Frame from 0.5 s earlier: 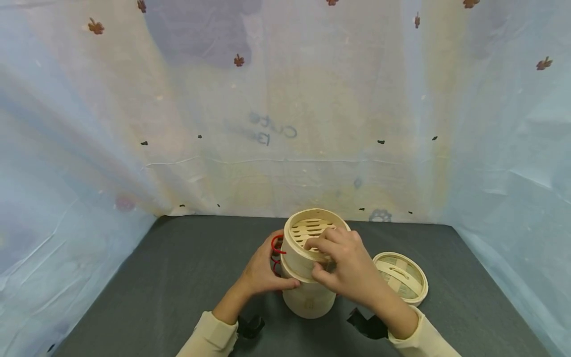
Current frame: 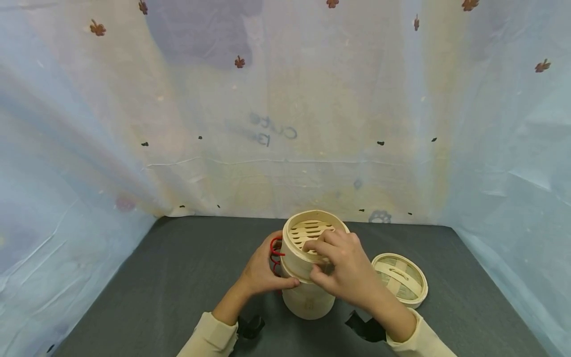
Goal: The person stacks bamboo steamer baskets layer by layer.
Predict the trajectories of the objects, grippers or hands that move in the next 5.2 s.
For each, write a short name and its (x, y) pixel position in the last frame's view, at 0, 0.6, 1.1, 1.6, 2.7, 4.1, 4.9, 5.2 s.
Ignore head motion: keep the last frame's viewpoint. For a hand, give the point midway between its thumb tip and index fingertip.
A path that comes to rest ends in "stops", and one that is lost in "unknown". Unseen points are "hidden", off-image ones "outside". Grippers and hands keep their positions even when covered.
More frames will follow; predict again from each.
right hand: (307, 260) (305, 263) (304, 264) (303, 265) (318, 245) (367, 254) (372, 267) (377, 277)

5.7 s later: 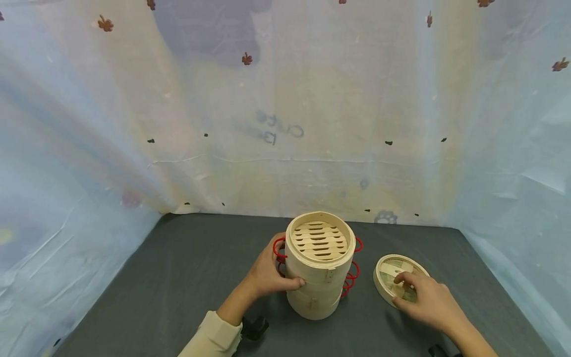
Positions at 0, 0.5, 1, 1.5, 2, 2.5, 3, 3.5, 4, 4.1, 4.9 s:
woven bamboo steamer lid: (401, 281) (404, 280) (405, 282) (405, 281) (404, 282) (404, 282) (403, 277) (399, 268) (395, 252) (393, 249) (387, 226)
right hand: (390, 293) (391, 299) (390, 306) (389, 305) (391, 305) (391, 303) (395, 291) (394, 282) (390, 267) (389, 263) (385, 240)

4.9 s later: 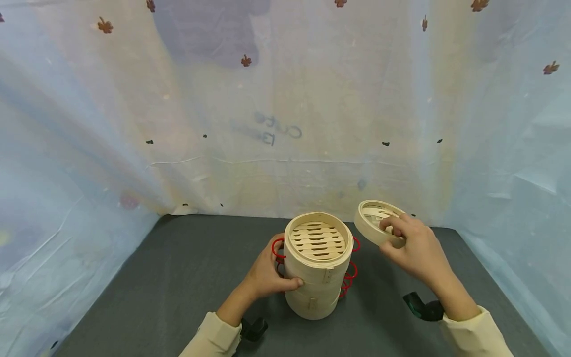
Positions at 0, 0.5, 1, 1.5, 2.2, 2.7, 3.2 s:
woven bamboo steamer lid: (385, 224) (376, 210) (361, 208) (338, 215) (321, 226) (319, 230) (319, 233)
right hand: (383, 239) (377, 226) (362, 227) (343, 238) (325, 251) (322, 255) (321, 258)

